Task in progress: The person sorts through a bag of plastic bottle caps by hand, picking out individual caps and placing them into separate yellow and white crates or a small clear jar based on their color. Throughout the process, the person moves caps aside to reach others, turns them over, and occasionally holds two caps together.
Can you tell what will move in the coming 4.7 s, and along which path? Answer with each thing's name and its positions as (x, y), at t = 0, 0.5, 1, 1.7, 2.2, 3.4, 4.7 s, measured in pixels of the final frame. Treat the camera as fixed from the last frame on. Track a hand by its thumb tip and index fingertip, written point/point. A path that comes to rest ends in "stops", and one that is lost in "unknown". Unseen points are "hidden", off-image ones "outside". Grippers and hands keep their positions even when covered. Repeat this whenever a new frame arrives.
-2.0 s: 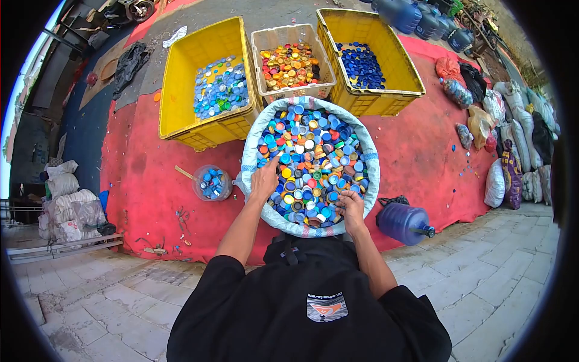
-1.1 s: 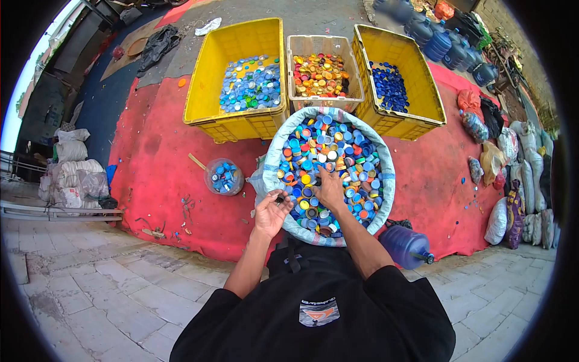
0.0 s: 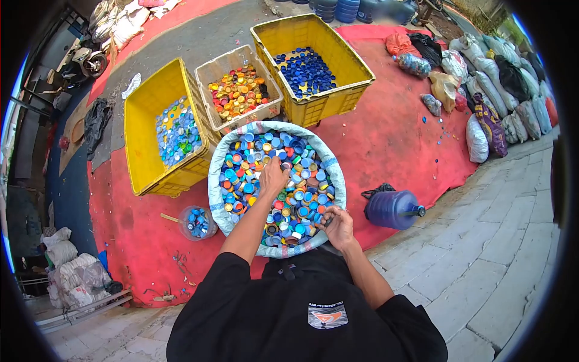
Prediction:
bunch of black caps: hidden hidden (237, 223) (242, 236) (253, 239) hidden hidden
few dark caps: (327, 220) (297, 224) (271, 228) (269, 230) (265, 222) hidden hidden
left hand: (287, 170)/(279, 162) (278, 167)/(268, 160) (229, 215)/(239, 206) (232, 229)/(243, 221) (244, 230)/(258, 222) (194, 124)/(223, 122) (220, 234)/(224, 228)
right hand: (337, 207)/(329, 211) (306, 212)/(311, 210) (272, 232)/(274, 225) (271, 230)/(272, 226) (266, 220)/(268, 216) (274, 116)/(266, 117) (349, 215)/(338, 211)

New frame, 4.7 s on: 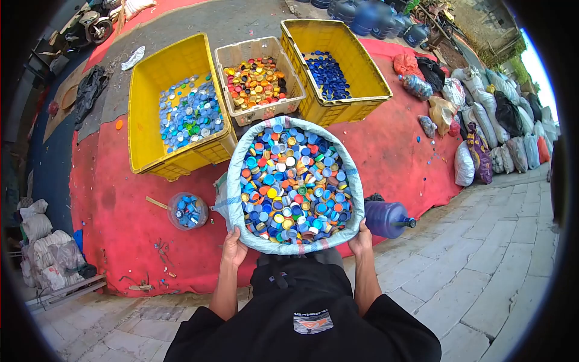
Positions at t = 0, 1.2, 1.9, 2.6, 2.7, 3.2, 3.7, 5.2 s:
left hand: (239, 226)/(242, 219) (267, 173)/(262, 157) (262, 131)/(256, 119) (269, 127)/(261, 133) (269, 133)/(258, 138) (282, 128)/(277, 129) (283, 129)/(273, 135) (369, 205)/(366, 201)
right hand: (365, 217)/(355, 212) (267, 135)/(280, 126) (297, 136)/(299, 123) (281, 124)/(285, 129) (282, 131)/(284, 134) (318, 139)/(321, 135) (327, 132)/(330, 133) (350, 223)/(357, 224)

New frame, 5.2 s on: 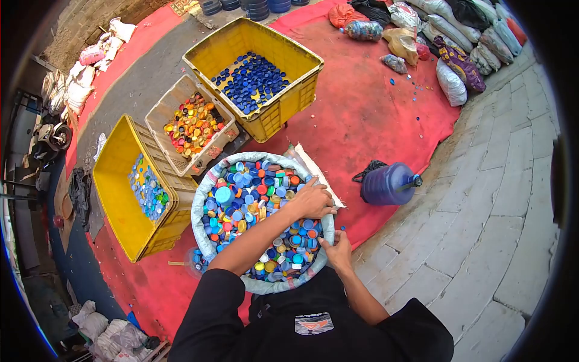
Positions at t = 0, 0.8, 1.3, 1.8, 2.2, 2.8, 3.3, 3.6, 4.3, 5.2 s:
woven sack of mixed bottle caps: (262, 222) (262, 214) (247, 225) (250, 223) (256, 223) (249, 225) (246, 219) (249, 215) stops
left hand: (333, 212)/(330, 207) (341, 217)/(332, 205) (206, 227)/(187, 230) (192, 229)/(197, 231) (190, 227)/(194, 229) (189, 234)/(198, 232) (227, 268)/(222, 276) (227, 266)/(229, 264) (227, 262)/(226, 267) (221, 262)/(222, 256)
right hand: (321, 239)/(333, 234) (334, 227)/(336, 225) (221, 202)/(213, 199) (189, 217)/(187, 217) (192, 219)/(196, 212) (183, 233)/(188, 228) (197, 227)/(191, 216) (293, 242)/(304, 244) (316, 246)/(307, 241) (317, 222)/(310, 228)

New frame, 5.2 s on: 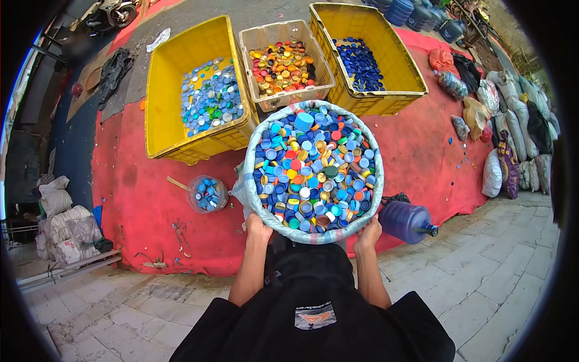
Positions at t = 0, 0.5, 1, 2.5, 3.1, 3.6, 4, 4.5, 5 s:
large light blue cap: (304, 121) (304, 121) (304, 121) (304, 121) (304, 121) (304, 121) (301, 127) (333, 165) (373, 177)
left hand: (255, 204)/(261, 198) (241, 200)/(247, 202) (244, 175)/(242, 180) (240, 178)/(238, 176) (260, 178)/(236, 184) (268, 209)/(244, 208) (266, 235)/(248, 233) (268, 225)/(252, 214) (282, 219)/(267, 202)
right hand: (376, 213)/(366, 216) (377, 197)/(377, 203) (373, 200)/(367, 197) (383, 161)/(378, 163) (382, 160)/(381, 162) (325, 130)/(332, 118) (293, 132)/(303, 117) (332, 171)/(333, 152) (369, 185)/(382, 163)

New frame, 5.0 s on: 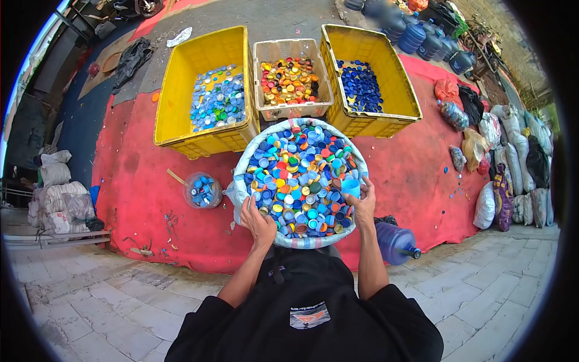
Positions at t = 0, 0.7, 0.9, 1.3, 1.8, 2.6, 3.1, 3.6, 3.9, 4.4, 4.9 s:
large light blue cap: (350, 187) (282, 199) (277, 196) (260, 215) (201, 207) hidden hidden hidden hidden hidden hidden
bunch of red caps: hidden hidden hidden hidden hidden hidden hidden hidden (267, 176) (250, 229) hidden
left hand: (264, 215)/(252, 198) (297, 206)/(274, 181) (289, 201)/(270, 183) (242, 210)/(260, 210) (184, 229)/(198, 221) (247, 205)/(249, 210) (280, 183)/(280, 165) (286, 181)/(282, 164) (276, 178)/(273, 170) (248, 217)/(251, 220) (262, 197)/(260, 202)
right hand: (346, 194)/(361, 177) (300, 233)/(313, 211) (308, 231)/(317, 215) (285, 230)/(292, 208) (190, 223)/(195, 201) (280, 217)/(283, 210) (346, 218)/(348, 215) (340, 223)/(341, 220) (322, 217)/(325, 213) (282, 199)/(287, 179) (288, 193)/(295, 180)

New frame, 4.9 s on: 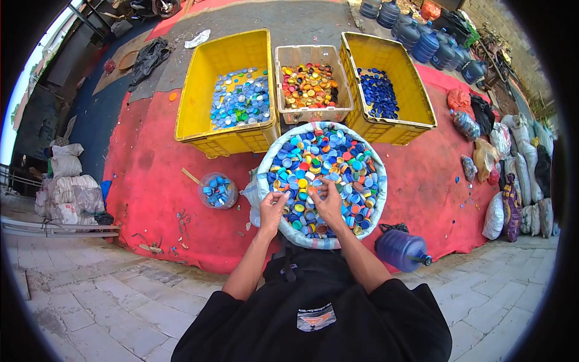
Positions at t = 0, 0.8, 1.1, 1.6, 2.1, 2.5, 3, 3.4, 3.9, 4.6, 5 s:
bunch of red caps: hidden hidden (307, 179) (303, 211) (315, 203) (321, 198) (325, 81) hidden hidden hidden hidden
bunch of red and orange caps: hidden (357, 215) (358, 202) (359, 182) (360, 164) (349, 208) (352, 84) hidden hidden hidden hidden
dark green cap: (337, 189) (337, 189) (337, 189) (337, 189) (337, 189) (337, 189) (337, 189) (337, 189) (337, 189) (336, 191) (301, 192)
left hand: (287, 195)/(284, 200) (308, 167)/(307, 161) (306, 178)/(307, 178) (302, 208)/(304, 208) (311, 194)/(317, 192) (311, 188)/(321, 187) (301, 76)/(312, 92) (293, 129)/(295, 138) (325, 202)/(324, 183) (341, 199)/(341, 186) (309, 192)/(303, 184)
right hand: (312, 192)/(319, 180) (364, 210)/(358, 204) (353, 173)/(357, 170) (350, 160)/(351, 151) (360, 161)/(353, 160) (357, 212)/(343, 195) (369, 109)/(363, 104) (376, 152)/(374, 145) (364, 210)/(365, 208) (376, 221)/(377, 219) (357, 205)/(358, 201)

